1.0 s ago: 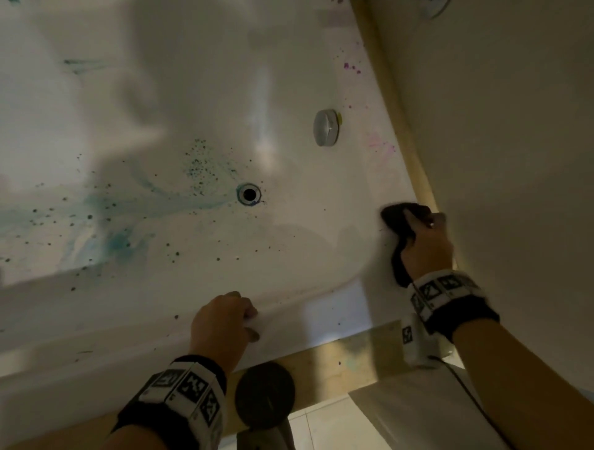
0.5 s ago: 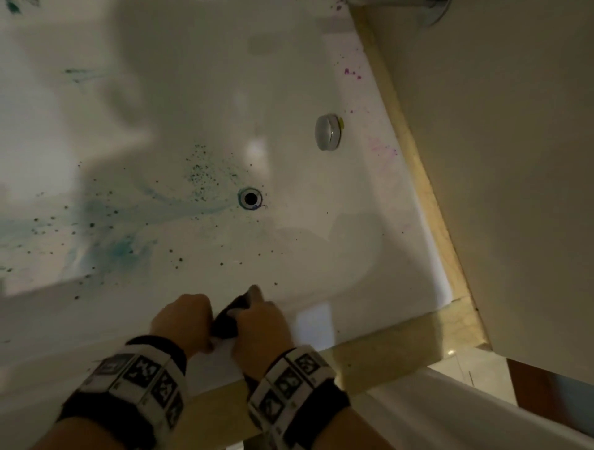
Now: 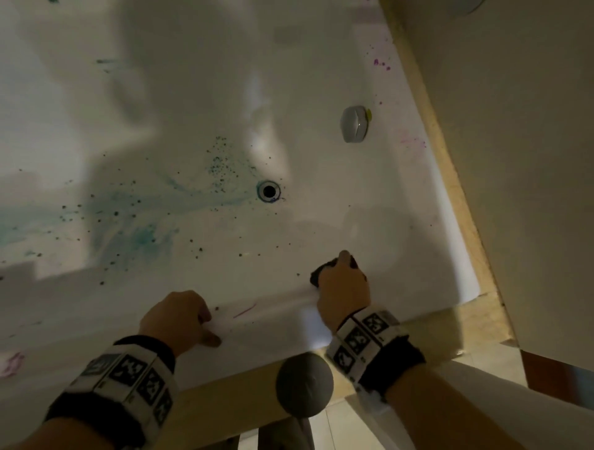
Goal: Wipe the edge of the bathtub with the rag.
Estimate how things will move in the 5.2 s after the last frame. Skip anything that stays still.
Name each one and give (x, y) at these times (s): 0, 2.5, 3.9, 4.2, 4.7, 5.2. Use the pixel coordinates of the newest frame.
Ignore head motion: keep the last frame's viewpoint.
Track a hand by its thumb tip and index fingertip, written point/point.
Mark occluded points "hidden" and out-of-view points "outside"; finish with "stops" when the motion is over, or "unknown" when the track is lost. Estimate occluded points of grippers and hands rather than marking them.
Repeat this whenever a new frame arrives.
black rag: (330, 270) (389, 94) (368, 124) (390, 105) (393, 91) (360, 197)
left hand: (221, 338)/(208, 313) (345, 71)/(376, 55) (354, 79)/(377, 71) (352, 79)/(376, 71) (359, 80)/(378, 70) (367, 98)/(388, 87)
right hand: (325, 290)/(326, 275) (403, 84)/(388, 77) (380, 161)/(368, 134) (398, 118)/(385, 97) (401, 100)/(389, 85) (369, 194)/(360, 188)

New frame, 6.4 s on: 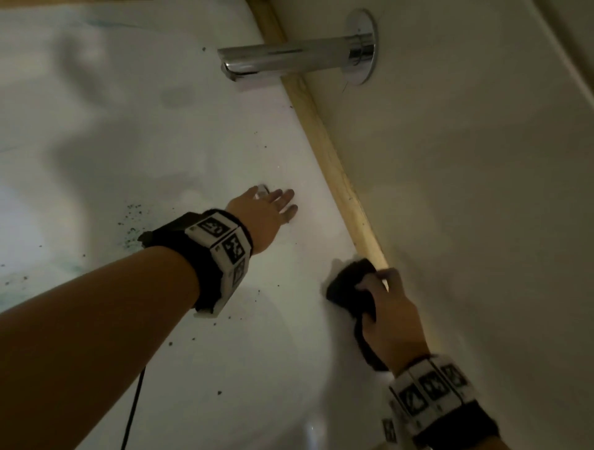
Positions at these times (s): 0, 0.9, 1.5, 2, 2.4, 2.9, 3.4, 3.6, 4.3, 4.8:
black rag: (355, 292) (294, 177) (315, 270) (167, 183) (140, 144) (232, 15) (267, 103) (265, 146) (249, 75) (247, 152)
left hand: (268, 218)/(296, 199) (220, 263)/(248, 220) (176, 258)/(200, 216) (155, 158)/(177, 165) (152, 119)/(137, 122) (237, 13)/(231, 17) (251, 104)/(265, 83) (250, 137)/(274, 131) (227, 91)/(246, 61) (238, 149)/(262, 129)
right hand: (363, 315)/(353, 294) (308, 184)/(297, 160) (295, 296)/(291, 288) (165, 179)/(152, 157) (244, 150)/(281, 98) (248, 171)/(295, 117) (276, 180)/(303, 125) (280, 191)/(306, 136) (279, 194)/(307, 140) (292, 213)/(312, 144)

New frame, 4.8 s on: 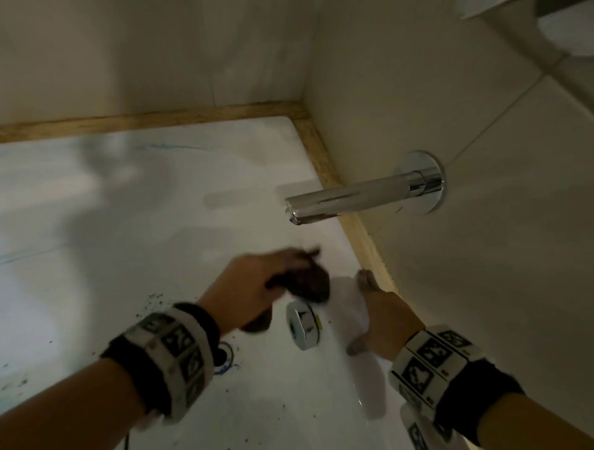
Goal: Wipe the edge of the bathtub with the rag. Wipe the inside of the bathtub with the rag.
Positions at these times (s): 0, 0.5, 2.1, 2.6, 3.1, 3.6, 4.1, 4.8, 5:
black rag: (299, 282) (341, 293) outside outside hidden hidden hidden hidden hidden
left hand: (290, 280)/(314, 255) (319, 302)/(345, 279) outside outside unknown
right hand: (344, 348)/(362, 262) (343, 354)/(357, 270) (336, 392)/(323, 337) unknown

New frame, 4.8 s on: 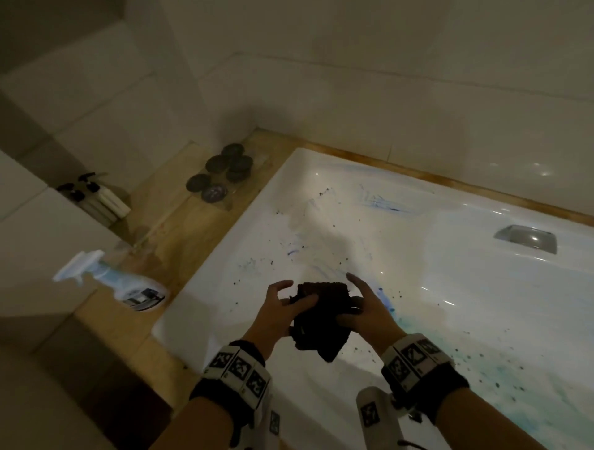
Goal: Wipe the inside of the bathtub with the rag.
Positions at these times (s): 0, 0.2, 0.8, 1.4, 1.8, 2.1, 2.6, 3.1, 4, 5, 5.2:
black rag: (323, 318) (303, 306) (292, 296) (327, 221) (342, 184) (326, 179) (317, 200) (308, 184) (325, 164) (313, 212) (316, 186)
left hand: (312, 295)/(298, 282) (287, 283)/(286, 276) (249, 276)/(264, 262) (285, 200)/(289, 179) (291, 201)/(295, 187) (289, 192)/(294, 182) stops
right hand: (331, 320)/(341, 273) (313, 306)/(329, 268) (291, 288)/(298, 287) (330, 213)/(334, 209) (341, 180)/(348, 172) (327, 174)/(333, 164) (312, 197)/(313, 193) (305, 185)/(305, 176) (322, 157)/(322, 146) (311, 213)/(308, 208) (316, 179)/(318, 174)

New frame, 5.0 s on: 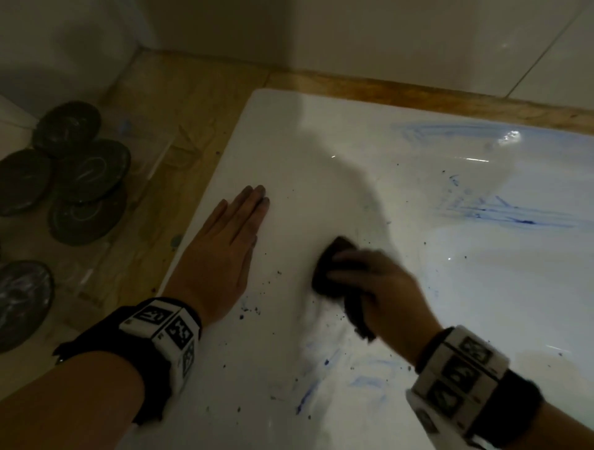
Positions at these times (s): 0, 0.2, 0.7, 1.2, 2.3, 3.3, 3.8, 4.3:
black rag: (342, 280) (337, 205) (358, 251) (295, 285) (320, 348) (282, 397) (235, 397) (245, 423)
left hand: (255, 235)/(264, 199) (254, 234)/(264, 200) (245, 234)/(263, 201) (233, 240)/(251, 198) (288, 350)/(292, 326) (242, 368)/(289, 343) outside/(197, 426) outside/(220, 426)
right hand: (338, 283)/(326, 270) (336, 186)/(337, 166) (361, 232)/(348, 212) (316, 312)/(280, 306) (314, 339)/(314, 326) outside/(321, 382) outside/(309, 434) outside

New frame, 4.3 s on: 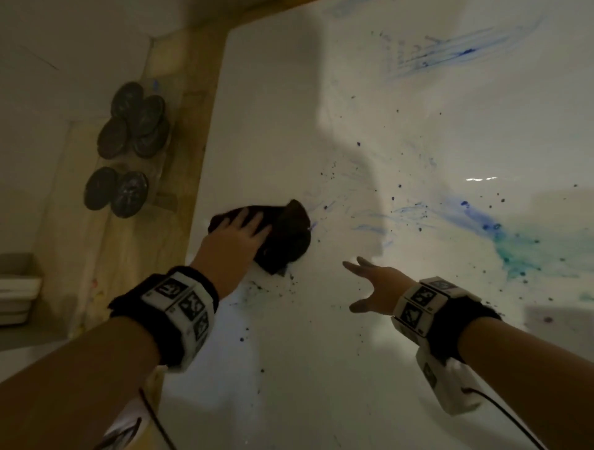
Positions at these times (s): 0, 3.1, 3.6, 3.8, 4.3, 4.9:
black rag: (269, 235) outside (369, 420) (350, 348) (399, 179) (289, 76)
left hand: (231, 263)/(254, 238) outside/(420, 449) (351, 414)/(359, 401) (343, 334)/(341, 327) (280, 175)/(278, 145) (274, 171)/(280, 147)
right hand: (348, 307)/(342, 256) (490, 428)/(457, 367) (359, 437)/(331, 378) (337, 342)/(326, 326) (400, 168)/(397, 121) (298, 99)/(293, 74)

